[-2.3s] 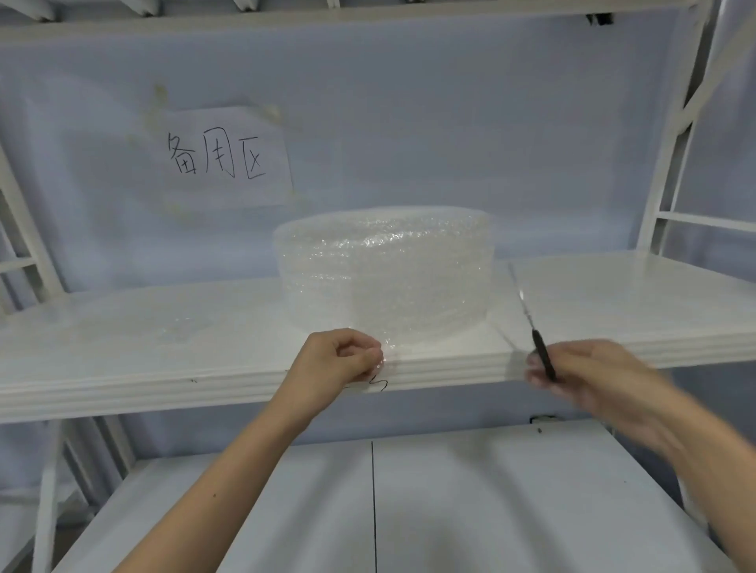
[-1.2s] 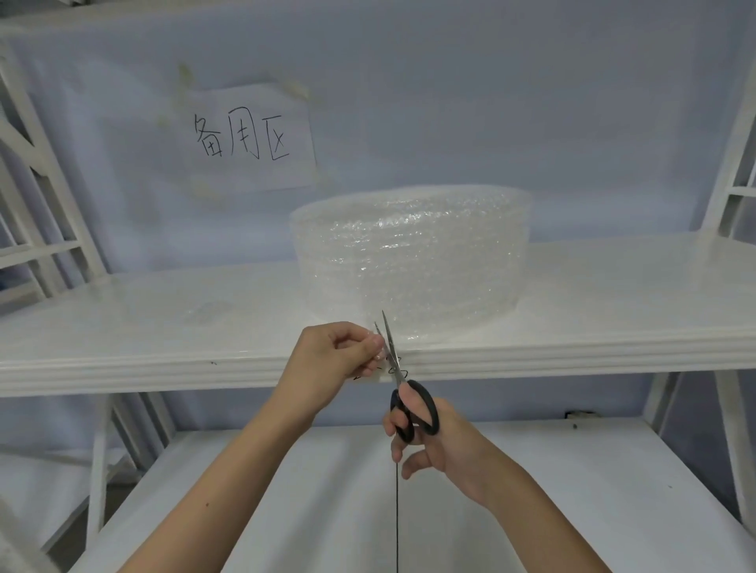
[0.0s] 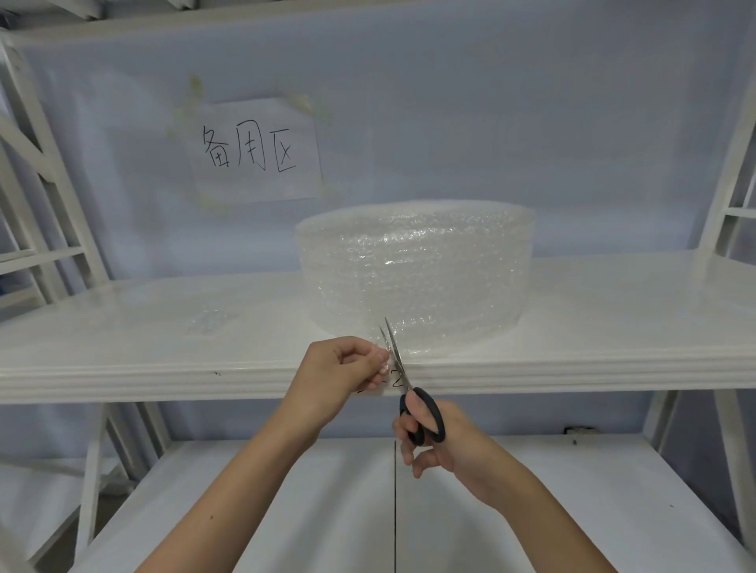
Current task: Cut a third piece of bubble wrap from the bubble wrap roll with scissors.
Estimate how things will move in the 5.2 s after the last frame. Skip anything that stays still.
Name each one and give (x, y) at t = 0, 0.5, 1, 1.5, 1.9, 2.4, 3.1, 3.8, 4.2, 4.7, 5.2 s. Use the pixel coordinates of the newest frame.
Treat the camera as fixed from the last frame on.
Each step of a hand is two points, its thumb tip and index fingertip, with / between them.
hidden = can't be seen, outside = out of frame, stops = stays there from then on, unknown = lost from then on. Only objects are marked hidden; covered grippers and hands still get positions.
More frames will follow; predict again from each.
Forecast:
black-handled scissors: (408, 386) (410, 374) (415, 361) (417, 365) (416, 353) (416, 358) (407, 341) (399, 319) (396, 306) (394, 278) (565, 274)
small bubble wrap strip: hidden hidden hidden hidden (394, 344) (394, 354) (390, 349) (394, 369) (391, 380) (386, 396) (367, 379)
left hand: (384, 353)/(387, 363) (391, 361)/(395, 369) (395, 363)/(398, 373) (394, 315)/(400, 338) (395, 323)/(399, 341) (393, 324)/(396, 344) (399, 332)/(401, 353) (396, 333)/(399, 356) (391, 339)/(397, 359) (383, 358)/(383, 379) (375, 344)/(380, 339)
right hand: (398, 395)/(412, 434) (398, 383)/(414, 427) (404, 371)/(414, 412) (403, 373)/(415, 414) (402, 360)/(418, 404) (403, 367)/(416, 411) (393, 346)/(397, 391) (385, 323)/(394, 368) (377, 311)/(398, 361) (370, 281)/(385, 334) (533, 272)/(535, 307)

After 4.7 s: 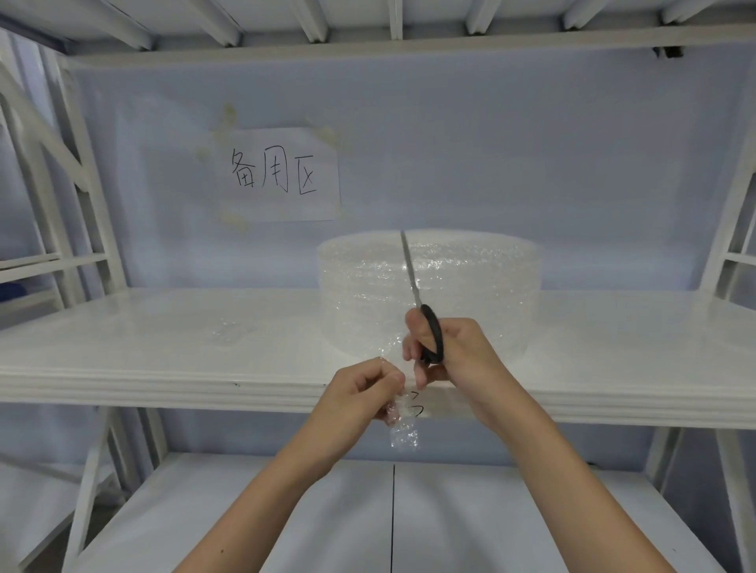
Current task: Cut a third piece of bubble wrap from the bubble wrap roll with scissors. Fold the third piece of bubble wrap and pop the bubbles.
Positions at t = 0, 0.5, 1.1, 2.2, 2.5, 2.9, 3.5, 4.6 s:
black-handled scissors: (419, 305) (573, 309) (546, 348) (517, 345) (517, 345) (517, 345) (517, 345) hidden
small bubble wrap strip: (403, 416) (384, 399) (363, 386) (283, 346) (281, 351) (278, 352) (280, 351) (256, 333)
left hand: (400, 379)/(402, 399) (393, 365)/(398, 361) (362, 358)/(374, 359) (280, 323)/(287, 310) (272, 334)/(282, 317) (265, 335)/(282, 317) (271, 327)/(277, 318) (190, 287)/(203, 283)
right hand: (397, 306)/(407, 356) (543, 306)/(544, 338) (559, 338)/(578, 354) (285, 341)/(282, 344) (275, 345)/(275, 339) (274, 330)/(269, 343) (275, 342)/(277, 338) (258, 312)/(261, 313)

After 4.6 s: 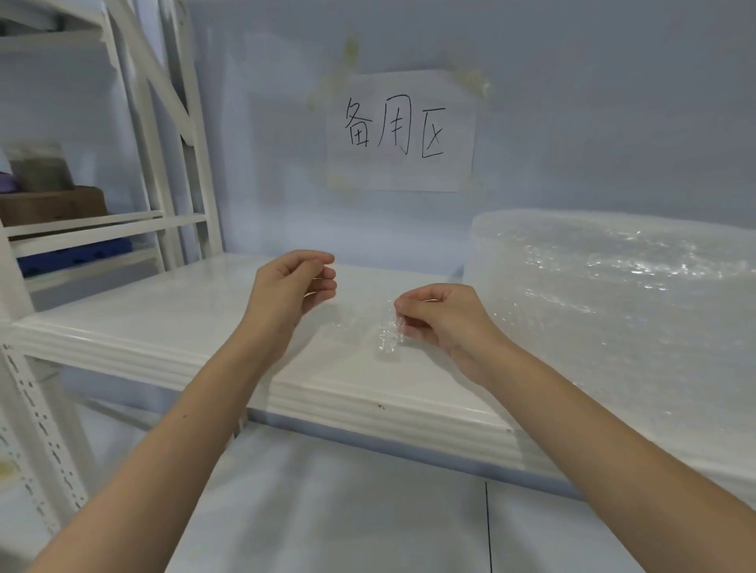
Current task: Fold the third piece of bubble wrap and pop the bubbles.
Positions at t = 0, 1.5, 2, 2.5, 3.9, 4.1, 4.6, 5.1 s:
small bubble wrap strip: (391, 333) (385, 328) (384, 326) (379, 329) stops
small bubble wrap piece: (334, 321) hidden hidden hidden (341, 323) (339, 324) (328, 277) (337, 287)
left hand: (316, 266)/(333, 262) (344, 309)/(366, 316) (357, 329)/(377, 335) (350, 321)/(372, 329) (336, 305)/(335, 305) (328, 311)/(331, 322) (315, 277)/(323, 284) (325, 282)/(333, 286)
right hand: (397, 307)/(398, 308) (415, 334)/(413, 339) (405, 332)/(408, 342) (403, 332)/(402, 341) (408, 301)/(403, 311) (403, 295)/(396, 305) (341, 266)/(340, 251) (340, 273)/(338, 271)

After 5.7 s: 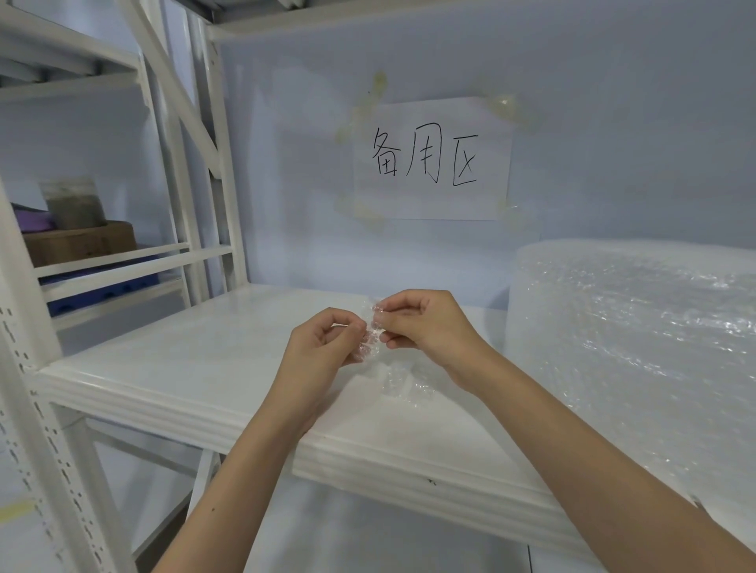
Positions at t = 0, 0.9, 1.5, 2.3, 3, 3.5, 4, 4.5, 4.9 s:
left hand: (360, 326)/(365, 330) (362, 327)/(371, 326) (368, 330)/(380, 338) (366, 329)/(363, 310) (355, 327)/(359, 321) (358, 339)/(366, 330) (354, 343)/(363, 341) stops
right hand: (375, 319)/(377, 314) (383, 312)/(382, 313) (383, 308)/(381, 307) (389, 305)/(386, 304) (391, 305)/(388, 304) (394, 319)/(392, 319) (401, 327)/(400, 329) (402, 324)/(402, 331) (400, 325)/(397, 340)

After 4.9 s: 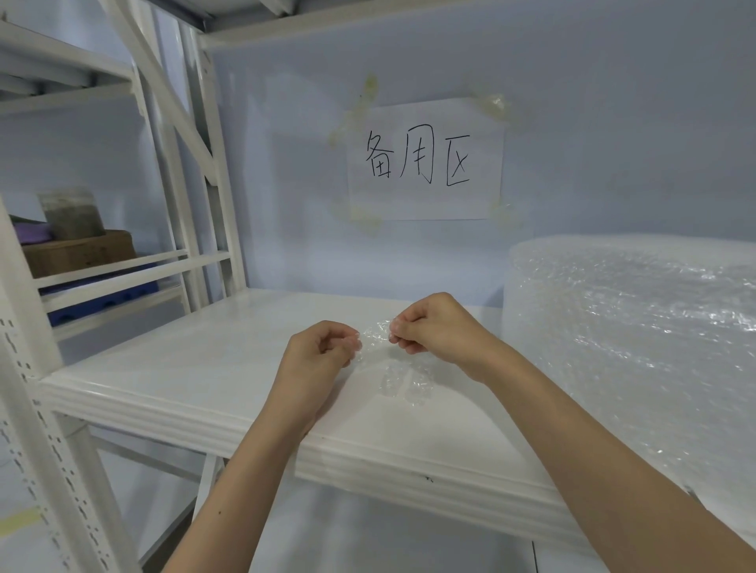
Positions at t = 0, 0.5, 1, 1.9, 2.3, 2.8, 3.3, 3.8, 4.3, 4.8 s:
small bubble wrap piece: (376, 334) (376, 335) (360, 356) (363, 366) (371, 366) stops
left hand: (348, 343)/(358, 340) (355, 346)/(361, 344) (338, 333)/(347, 331) (337, 336)/(350, 337) (340, 336)/(357, 337) (386, 368)/(402, 368) (386, 368)/(401, 356) (370, 345)/(385, 329) (359, 346)/(378, 335) (357, 346)/(379, 341)
right hand: (396, 325)/(394, 341) (392, 323)/(390, 323) (374, 337)/(376, 331) (383, 341)/(379, 348) (389, 321)/(383, 331) (434, 332)/(424, 342) (409, 368)/(412, 350) (412, 371)/(436, 358) (428, 342)/(422, 342) (438, 382)/(440, 376)

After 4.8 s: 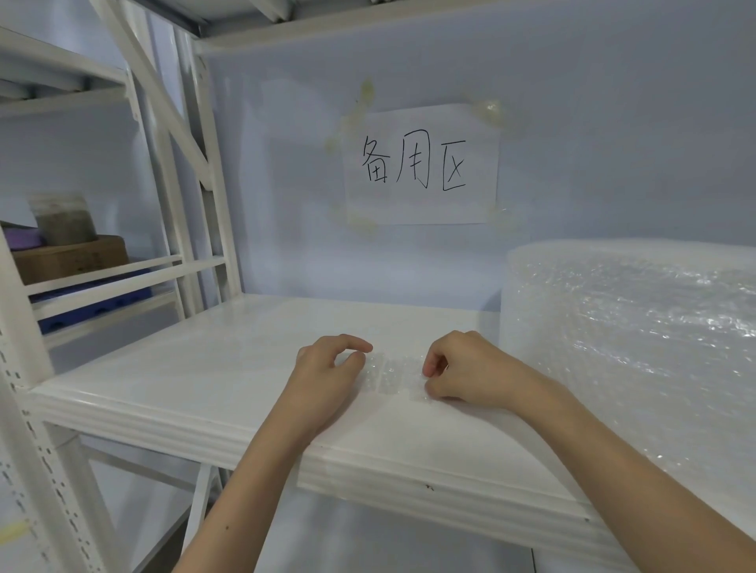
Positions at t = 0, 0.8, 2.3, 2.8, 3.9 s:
left hand: (355, 352)/(377, 346) (354, 351)/(377, 350) (354, 352)/(377, 355) (354, 353)/(377, 354) (340, 346)/(357, 336)
right hand: (437, 388)/(438, 381) (429, 390)/(434, 392) (407, 395)/(445, 392) (401, 381)/(419, 382) (424, 386)/(436, 392)

